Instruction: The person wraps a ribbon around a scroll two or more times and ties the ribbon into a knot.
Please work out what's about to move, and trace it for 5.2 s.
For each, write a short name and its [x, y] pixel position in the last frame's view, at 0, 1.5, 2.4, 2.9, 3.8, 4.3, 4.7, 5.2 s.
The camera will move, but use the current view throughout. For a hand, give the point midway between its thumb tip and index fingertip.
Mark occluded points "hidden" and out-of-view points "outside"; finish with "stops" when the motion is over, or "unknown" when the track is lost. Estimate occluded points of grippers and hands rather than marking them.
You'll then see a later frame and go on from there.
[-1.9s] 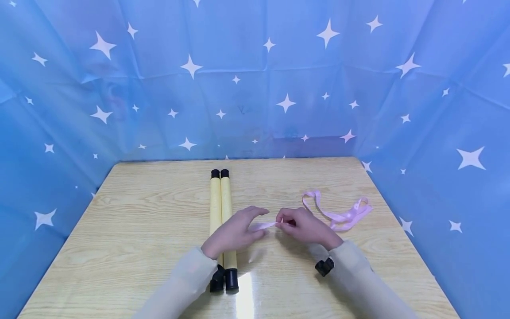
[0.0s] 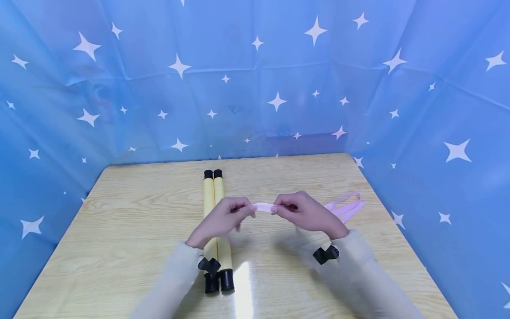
yellow scroll with black end caps: [214, 213] [214, 213] [214, 213] [214, 213] [214, 213] [212, 224] [217, 232] [229, 249]
pink ribbon: [331, 208] [289, 200] [284, 209] [288, 209] [273, 208] stops
left hand: [261, 213] [184, 204] [194, 203] [192, 201] [190, 203] [190, 202] [190, 200] [190, 197]
right hand: [281, 214] [337, 200] [301, 198] [253, 216] [218, 231] [223, 238] [232, 247] [241, 266]

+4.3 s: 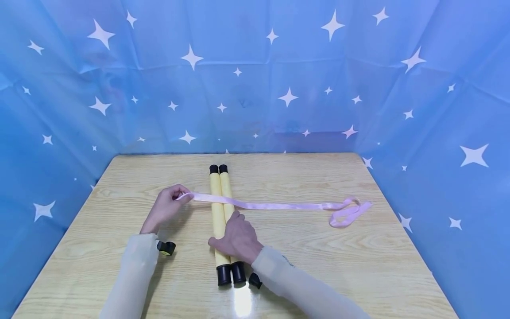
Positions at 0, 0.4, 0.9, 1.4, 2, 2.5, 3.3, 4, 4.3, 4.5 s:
yellow scroll with black end caps: [224, 219] [229, 227] [240, 244] [249, 254] [260, 211] [262, 201] [262, 209] stops
pink ribbon: [279, 206] [280, 208] [281, 206] [282, 205] [283, 205] [278, 206] [276, 205] [274, 205] [272, 204] [248, 206]
left hand: [197, 196] [198, 193] [198, 190] [197, 193] [195, 197] [188, 198] [175, 199] [169, 204] [169, 206] [176, 202]
right hand: [230, 232] [238, 242] [248, 261] [262, 270] [267, 222] [265, 214] [267, 220] [266, 221] [268, 218] [273, 213]

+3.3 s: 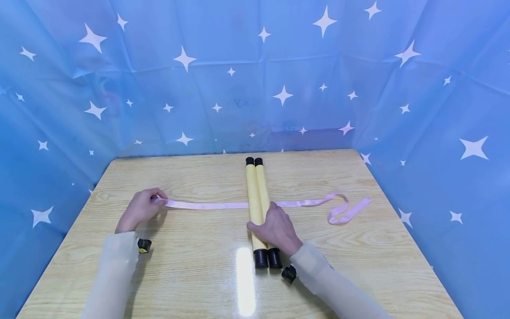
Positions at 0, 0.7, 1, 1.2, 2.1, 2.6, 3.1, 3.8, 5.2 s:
pink ribbon: [273, 204] [271, 204] [270, 203] [245, 205] stops
left hand: [172, 201] [166, 206] [167, 208] [173, 204] [222, 208] [212, 206] [180, 201] [140, 199] [219, 205]
right hand: [265, 220] [263, 220] [265, 218] [270, 212] [289, 206] [300, 203] [341, 192] [382, 188] [307, 200]

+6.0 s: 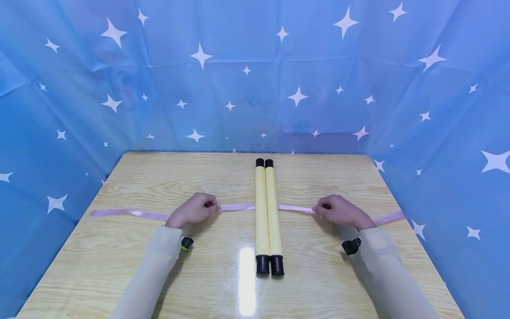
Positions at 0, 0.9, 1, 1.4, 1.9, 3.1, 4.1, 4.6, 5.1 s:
pink ribbon: [253, 206] [253, 203] [253, 203] [255, 192] [268, 188] stops
left hand: [223, 210] [235, 190] [240, 187] [261, 187] [275, 187] [273, 181] [271, 188] [273, 188] [271, 193]
right hand: [324, 213] [323, 184] [320, 180] [302, 172] [279, 178] [278, 193] [280, 187] [279, 187] [284, 189]

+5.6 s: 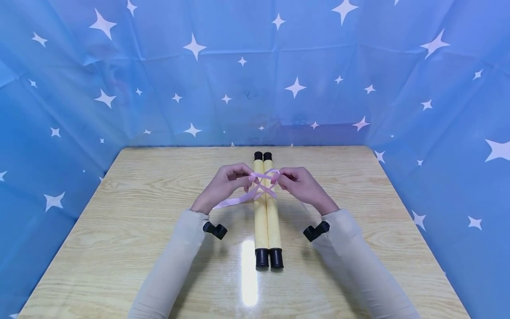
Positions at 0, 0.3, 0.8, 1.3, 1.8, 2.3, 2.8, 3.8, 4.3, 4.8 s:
left hand: [261, 179] [264, 181] [267, 174] [235, 159] [199, 158] [234, 178] [271, 183] [275, 190] [269, 189] [269, 186]
right hand: [283, 181] [285, 180] [275, 179] [280, 183] [282, 184] [276, 184] [276, 184] [274, 181] [275, 181] [280, 171]

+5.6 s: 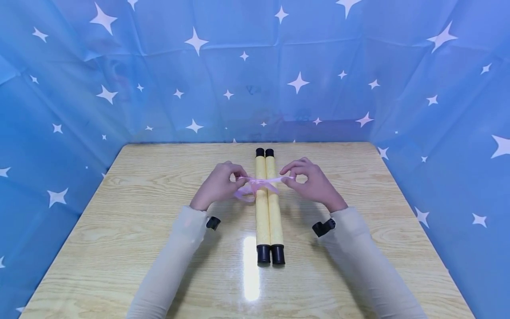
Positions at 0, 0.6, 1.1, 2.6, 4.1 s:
left hand: [253, 181] [226, 181] [206, 186] [206, 193] [175, 189]
right hand: [295, 183] [319, 176] [345, 177] [356, 193] [375, 183]

